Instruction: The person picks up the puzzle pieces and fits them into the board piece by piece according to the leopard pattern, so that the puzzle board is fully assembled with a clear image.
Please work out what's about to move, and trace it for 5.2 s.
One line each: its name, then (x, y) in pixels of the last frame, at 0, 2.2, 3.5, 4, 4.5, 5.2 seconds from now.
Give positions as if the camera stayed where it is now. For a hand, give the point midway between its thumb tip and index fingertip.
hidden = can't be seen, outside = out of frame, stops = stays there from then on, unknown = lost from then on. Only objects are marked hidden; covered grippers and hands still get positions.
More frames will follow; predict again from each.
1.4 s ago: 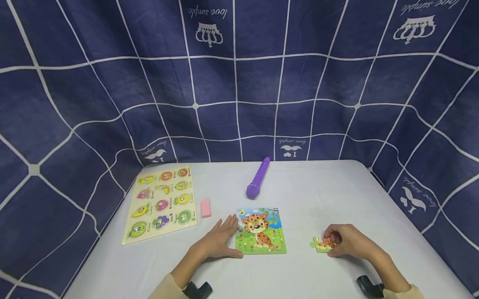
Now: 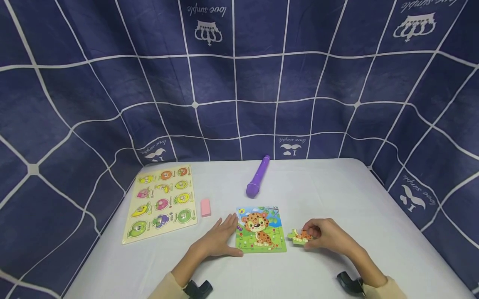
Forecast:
jigsaw piece with orange leopard body: (300, 238) (262, 237) stops
right hand: (303, 243) (261, 244) (270, 245) (287, 245) (314, 245) (337, 245)

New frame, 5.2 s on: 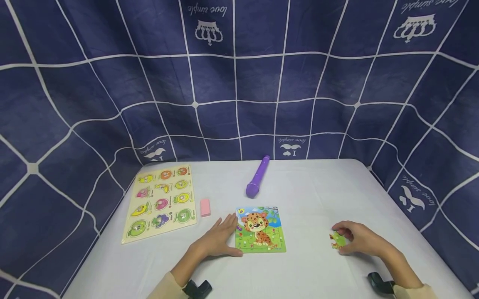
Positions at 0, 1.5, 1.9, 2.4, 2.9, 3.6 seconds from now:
mostly green jigsaw piece: (338, 240) (336, 239) (326, 237) (299, 236) (278, 237) (275, 238)
right hand: (336, 246) (336, 245) (325, 242) (297, 240) (275, 241) (270, 243)

